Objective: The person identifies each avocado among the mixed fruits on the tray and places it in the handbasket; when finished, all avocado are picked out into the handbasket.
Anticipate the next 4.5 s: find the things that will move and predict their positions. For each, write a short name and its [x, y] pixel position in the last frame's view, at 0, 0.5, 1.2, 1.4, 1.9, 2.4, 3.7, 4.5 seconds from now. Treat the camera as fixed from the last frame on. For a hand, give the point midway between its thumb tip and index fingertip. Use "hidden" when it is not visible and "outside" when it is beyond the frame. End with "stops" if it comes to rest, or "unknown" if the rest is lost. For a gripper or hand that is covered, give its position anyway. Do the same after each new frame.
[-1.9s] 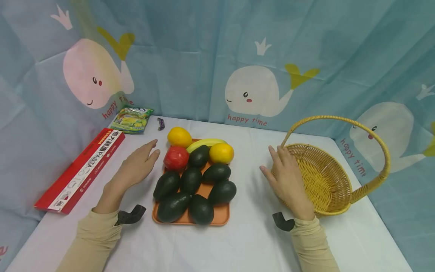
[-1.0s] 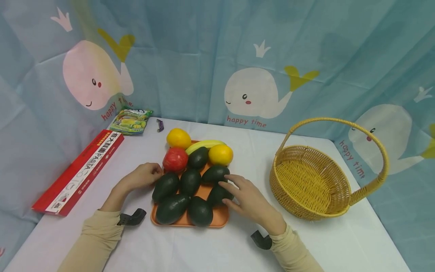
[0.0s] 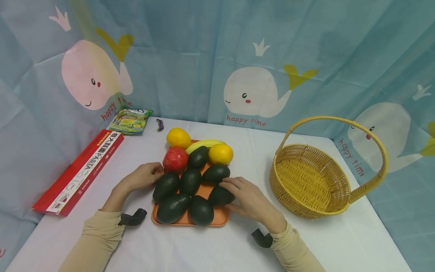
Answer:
dark green avocado: [222, 195] [257, 171] [297, 176] [295, 180] [293, 181] stops
dark green avocado: [200, 211] [200, 211] [200, 211] [200, 211] [200, 211] [200, 211] [202, 209] [240, 183]
right hand: [218, 197] [256, 174] [298, 178] [295, 181] [292, 181] [288, 170] [195, 212] [236, 185]

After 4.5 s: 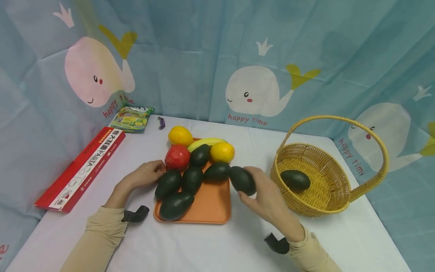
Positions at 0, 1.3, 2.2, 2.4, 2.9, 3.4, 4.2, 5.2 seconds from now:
dark green avocado: [243, 181] [310, 180] [311, 186] stops
dark green avocado: [217, 172] [217, 172] [217, 172] [217, 172] [217, 172] [217, 178] [245, 168] [327, 168]
right hand: [238, 183] [311, 182] [307, 172] [288, 165] [221, 171] [213, 180] [244, 171] [329, 169]

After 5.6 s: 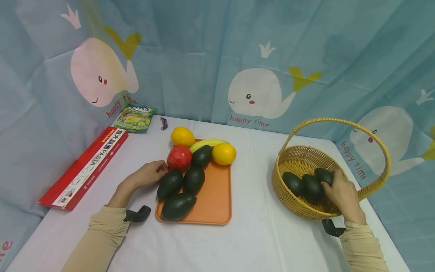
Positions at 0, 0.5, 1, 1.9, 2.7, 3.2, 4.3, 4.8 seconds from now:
dark green avocado: [178, 207] [178, 207] [178, 207] [178, 207] [183, 209] [199, 204] [290, 173] [292, 178]
right hand: [327, 179] [323, 181] [316, 171] [187, 202] [177, 216] [195, 209] [284, 173] [289, 182]

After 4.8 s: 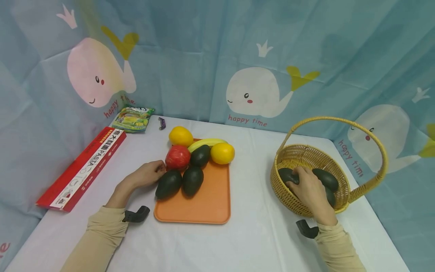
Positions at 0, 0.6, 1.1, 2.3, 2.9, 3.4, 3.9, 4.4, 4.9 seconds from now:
dark green avocado: [192, 181] [192, 181] [192, 181] [199, 186] [279, 165] [311, 175] [306, 176] stops
right hand: [288, 180] [289, 180] [236, 171] [199, 188] [275, 166] [311, 176] [304, 178] [282, 167] [211, 166]

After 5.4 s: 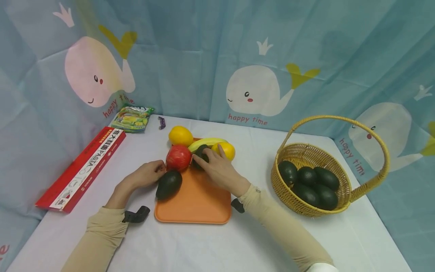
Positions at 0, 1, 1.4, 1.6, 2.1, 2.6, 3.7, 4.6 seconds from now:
dark green avocado: [201, 156] [230, 186] [297, 173] [301, 182] [297, 182] stops
right hand: [194, 166] [223, 186] [288, 170] [297, 177] [293, 179] [294, 179] [255, 171] [166, 196]

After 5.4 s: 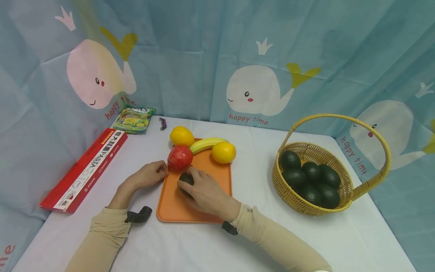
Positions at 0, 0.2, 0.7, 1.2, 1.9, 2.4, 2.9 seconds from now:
dark green avocado: [188, 184] [194, 189] [261, 167] [291, 163] [290, 162] stops
right hand: [176, 192] [183, 195] [252, 169] [288, 162] [286, 162] [286, 165] [281, 165]

